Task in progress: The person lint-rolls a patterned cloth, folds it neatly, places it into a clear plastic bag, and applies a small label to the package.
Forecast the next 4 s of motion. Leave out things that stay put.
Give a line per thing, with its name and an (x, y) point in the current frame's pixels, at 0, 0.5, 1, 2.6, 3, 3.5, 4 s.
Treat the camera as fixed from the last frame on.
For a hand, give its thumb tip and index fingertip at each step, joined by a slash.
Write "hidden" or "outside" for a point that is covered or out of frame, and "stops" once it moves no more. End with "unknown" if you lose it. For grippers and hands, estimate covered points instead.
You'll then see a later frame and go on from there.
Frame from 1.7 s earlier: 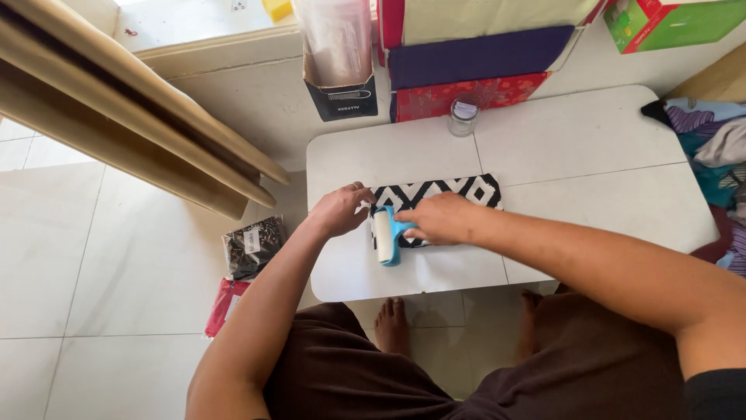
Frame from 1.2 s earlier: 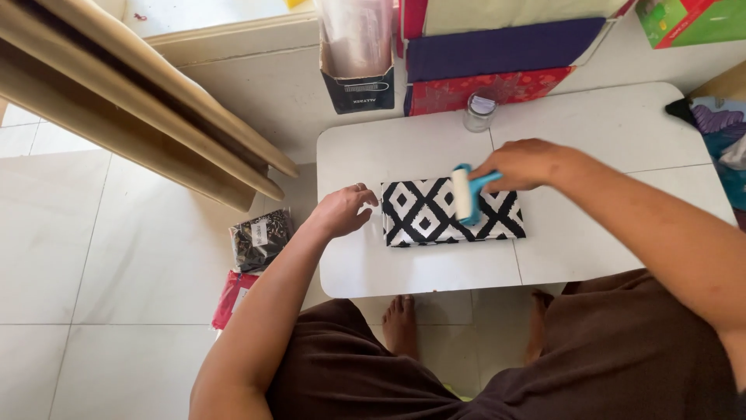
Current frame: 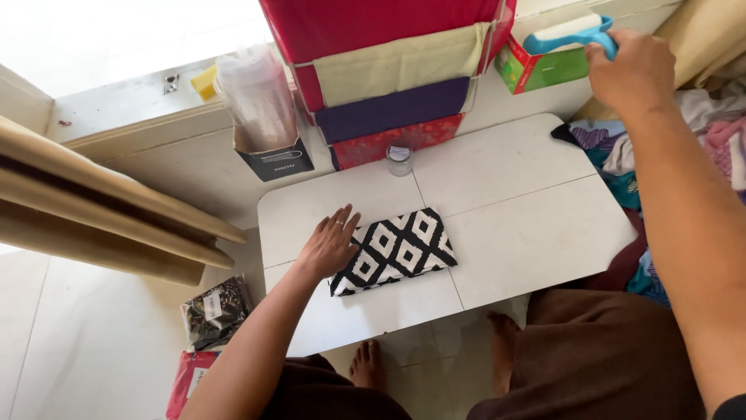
black and white patterned cloth: (394, 251) (394, 251) (405, 253) (416, 267) (409, 268) stops
blue lint roller: (571, 35) (592, 65) (592, 65) (592, 65) (532, 131) (474, 195) (425, 249)
left hand: (357, 248)/(358, 215) (352, 258)/(357, 232) (361, 242)/(375, 226) (377, 271)/(375, 255) (378, 282)/(384, 277) (362, 279)/(370, 273) (350, 286)/(356, 281)
right hand: (592, 43)/(603, 39) (432, 217)/(418, 175) (451, 238)/(437, 218) (479, 226)/(472, 202) unknown

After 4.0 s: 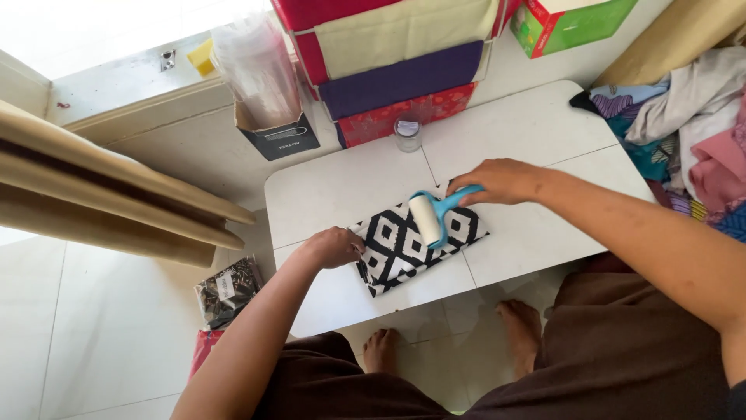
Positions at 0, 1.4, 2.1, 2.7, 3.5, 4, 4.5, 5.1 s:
blue lint roller: (435, 216) (368, 243) (389, 243) (461, 216) (378, 270) (490, 202) (444, 181) (573, 12)
left hand: (358, 257)/(365, 252) (337, 237)/(348, 233) (344, 233)/(358, 228) (356, 247)/(360, 244) (350, 243)/(355, 244) (350, 247)/(356, 242) (354, 243)/(357, 241) (355, 239)/(361, 231)
right hand: (459, 200)/(452, 196) (379, 233)/(381, 223) (398, 236)/(397, 226) (475, 206)/(473, 199) (388, 263)/(387, 253) (496, 185)/(501, 178) (466, 185)/(468, 172) (597, 47)/(591, 20)

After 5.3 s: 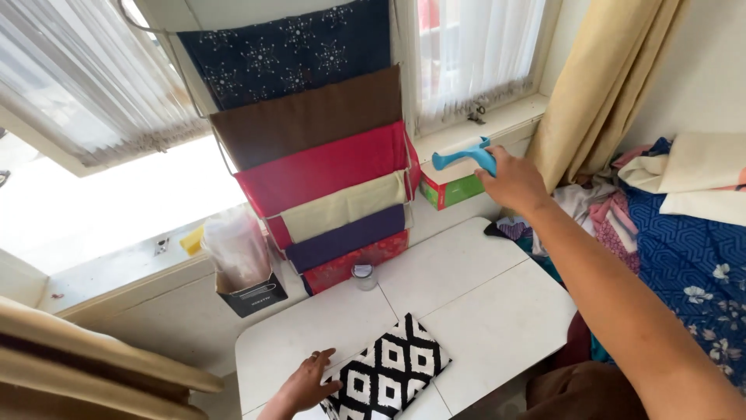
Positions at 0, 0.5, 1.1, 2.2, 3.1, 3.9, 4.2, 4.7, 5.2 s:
blue lint roller: (469, 155) (469, 187) stops
clear plastic bag: hidden hidden hidden hidden hidden (220, 300) (336, 350) (377, 322) (375, 335)
left hand: (340, 385)/(335, 352) (357, 375)/(348, 343) (376, 345)/(351, 331) (383, 371)/(345, 355) (281, 273)/(238, 280) (219, 289)/(226, 284) (364, 337)/(366, 331) (360, 316)/(360, 313) (351, 335)/(342, 315)
right hand: (475, 172)/(485, 155) (521, 165)/(552, 166) (413, 342)/(419, 331) (375, 342)/(374, 329) (373, 346)/(368, 317) (365, 351)/(347, 281) (370, 363)/(363, 340) (391, 315)/(394, 311) (389, 307)/(385, 306)

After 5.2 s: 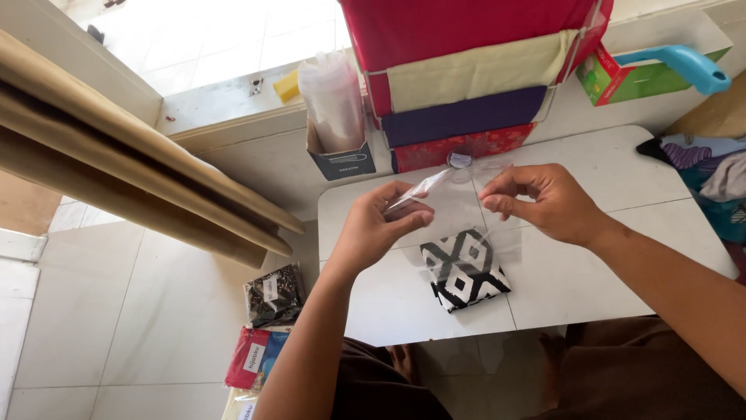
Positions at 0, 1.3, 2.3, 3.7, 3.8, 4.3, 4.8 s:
black and white patterned cloth: (464, 270) (514, 239) (480, 231) (488, 241) (486, 244) (465, 246) (487, 205)
clear plastic bag: (460, 228) (400, 270) (387, 261) stops
left hand: (434, 221)/(428, 196) (437, 319)/(435, 299) (471, 226)/(473, 222) (456, 243)/(459, 223) (458, 243)/(466, 225) (451, 239)/(449, 218) (491, 262)/(466, 223)
right hand: (488, 202)/(483, 200) (530, 231)/(532, 216) (570, 161)/(473, 196) (507, 226)/(500, 213) (509, 228)/(502, 223) (464, 313)/(451, 216) (469, 215)/(484, 183)

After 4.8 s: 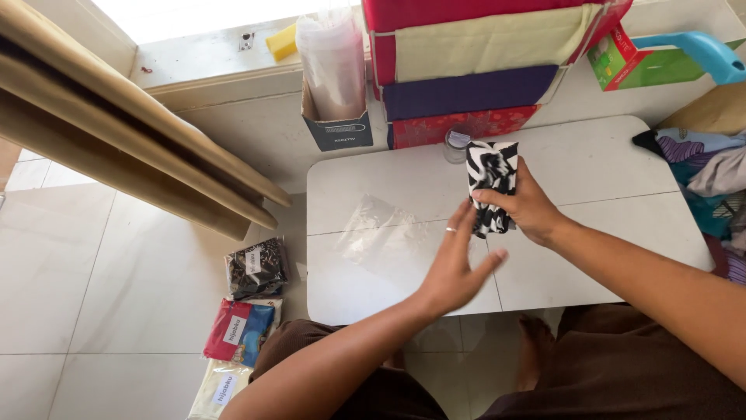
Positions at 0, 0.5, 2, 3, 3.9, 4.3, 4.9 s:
black and white patterned cloth: (493, 187) (491, 188) (495, 260) (483, 247) (474, 249) (468, 254) (455, 255)
clear plastic bag: (390, 239) (390, 239) (416, 246) (430, 243) (424, 244) (425, 242) (407, 246)
left hand: (498, 245)/(471, 204) (500, 276)/(500, 227) (443, 250)/(445, 247) (418, 246)/(431, 239) (487, 280)/(437, 236) (451, 252)/(430, 238) (405, 240)/(434, 230)
right hand: (472, 196)/(489, 164) (477, 187)/(480, 172) (488, 268)/(472, 216) (479, 261)/(469, 220) (466, 257)/(485, 227) (456, 264)/(482, 235) (460, 273)/(456, 242)

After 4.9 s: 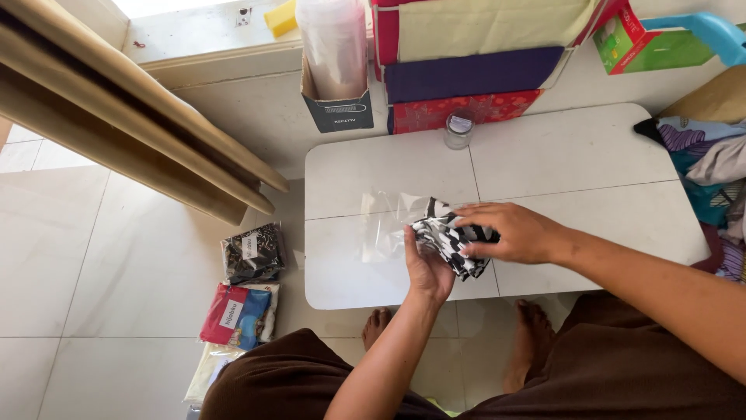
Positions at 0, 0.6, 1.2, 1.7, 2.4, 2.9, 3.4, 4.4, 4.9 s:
black and white patterned cloth: (455, 239) (456, 213) (441, 236) (440, 238) (461, 228) (452, 198) (441, 171) (448, 188) (451, 207)
clear plastic bag: (408, 228) (409, 198) (410, 196) (421, 211) (451, 207) (449, 189) (445, 180) (442, 208) (448, 222)
left hand: (405, 224)/(434, 215) (412, 218)/(433, 193) (408, 205)/(446, 206) (405, 209)/(454, 206) (392, 208)/(421, 205) (429, 202)/(414, 182) (418, 158)/(406, 154) (428, 170)/(424, 160) (423, 180)/(421, 188)
right hand: (460, 256)/(456, 225) (471, 231)/(457, 213) (441, 297)/(435, 219) (461, 272)/(433, 228) (479, 221)/(475, 198) (495, 216)/(484, 157) (483, 170)/(481, 143) (508, 186)/(508, 161) (505, 200)/(504, 194)

